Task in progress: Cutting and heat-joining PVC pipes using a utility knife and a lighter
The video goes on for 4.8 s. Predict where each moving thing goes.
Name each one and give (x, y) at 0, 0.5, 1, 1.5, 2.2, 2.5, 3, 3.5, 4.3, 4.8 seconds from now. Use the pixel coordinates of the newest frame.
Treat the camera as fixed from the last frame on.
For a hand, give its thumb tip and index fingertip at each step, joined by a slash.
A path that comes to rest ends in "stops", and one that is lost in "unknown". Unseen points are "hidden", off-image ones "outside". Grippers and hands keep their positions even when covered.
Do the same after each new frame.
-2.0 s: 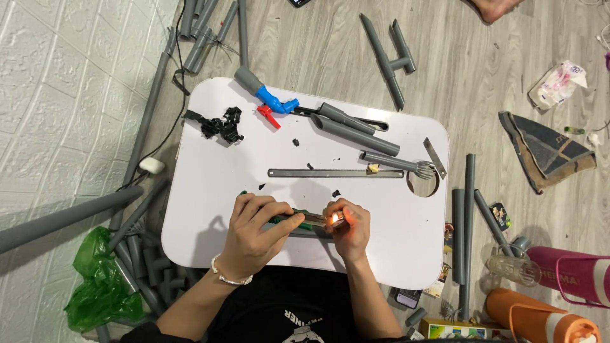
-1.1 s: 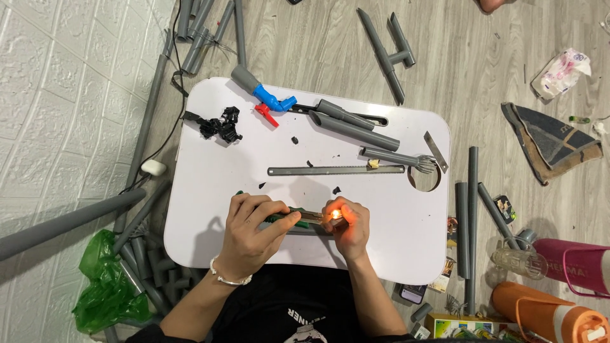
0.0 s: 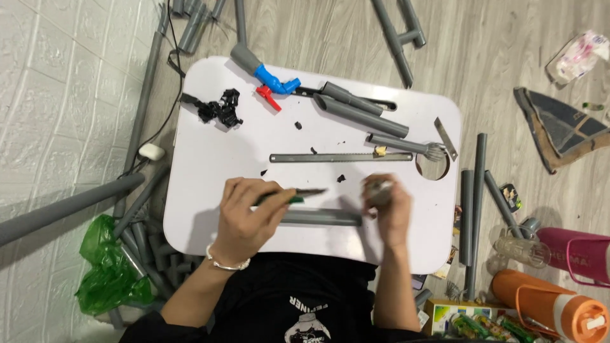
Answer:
green utility knife: (281, 197) (289, 203) (394, 221) (366, 233) (347, 228) (334, 224) (328, 221) (329, 221) (329, 222) (324, 224)
left hand: (285, 198)/(292, 193) (292, 213)/(286, 196) (281, 219)/(280, 203) (283, 217)/(284, 207) (285, 219)/(285, 196) (289, 217)/(286, 201) (289, 219)/(286, 201) stops
right hand: (397, 177)/(366, 182) (356, 215)/(362, 187) (379, 228)/(382, 207) (360, 237)/(355, 220) (346, 234)/(335, 216) (336, 229)/(322, 208) (335, 226)/(318, 206) (336, 227)/(318, 206) (365, 223)/(315, 210) (353, 220)/(307, 212)

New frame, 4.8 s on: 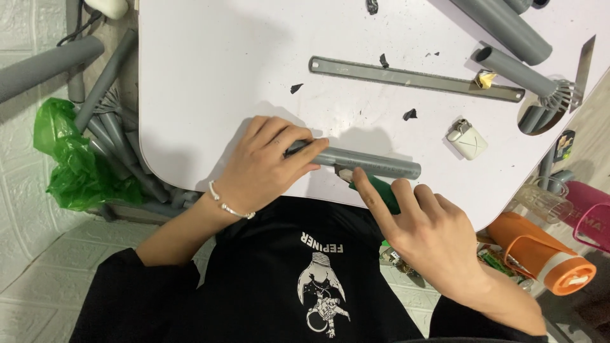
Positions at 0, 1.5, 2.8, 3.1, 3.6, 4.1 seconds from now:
green utility knife: (379, 190) (359, 187) (377, 163) (369, 154) (376, 142) (377, 139)
short gray PVC pipe: (347, 159) (360, 136) (348, 143) (336, 136) (334, 127) (333, 126)
left hand: (320, 165)/(324, 140) (352, 191)/(330, 133) (323, 153)/(322, 134) (316, 146)/(313, 125) (307, 137)/(311, 113) (307, 138)/(311, 112)
right hand: (422, 192)/(359, 169) (350, 193)/(365, 167) (377, 164)/(372, 146) (406, 152)/(345, 129) (419, 138)/(346, 114) (420, 137)/(350, 114)

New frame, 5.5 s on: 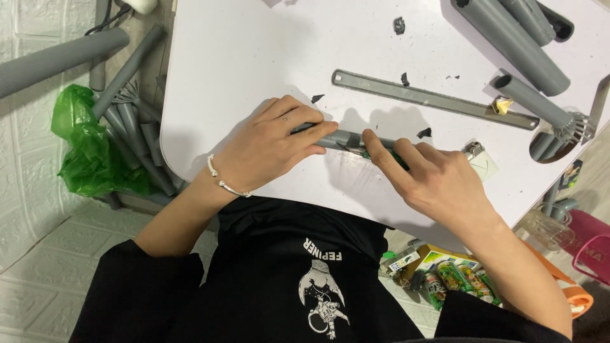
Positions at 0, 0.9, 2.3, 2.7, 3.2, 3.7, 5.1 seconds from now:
right hand: (427, 152)/(371, 133) (426, 151)/(377, 134) (423, 152)/(378, 136) (423, 152)/(378, 134) (419, 152)/(376, 136) (418, 152)/(376, 136) (408, 153)/(377, 138)

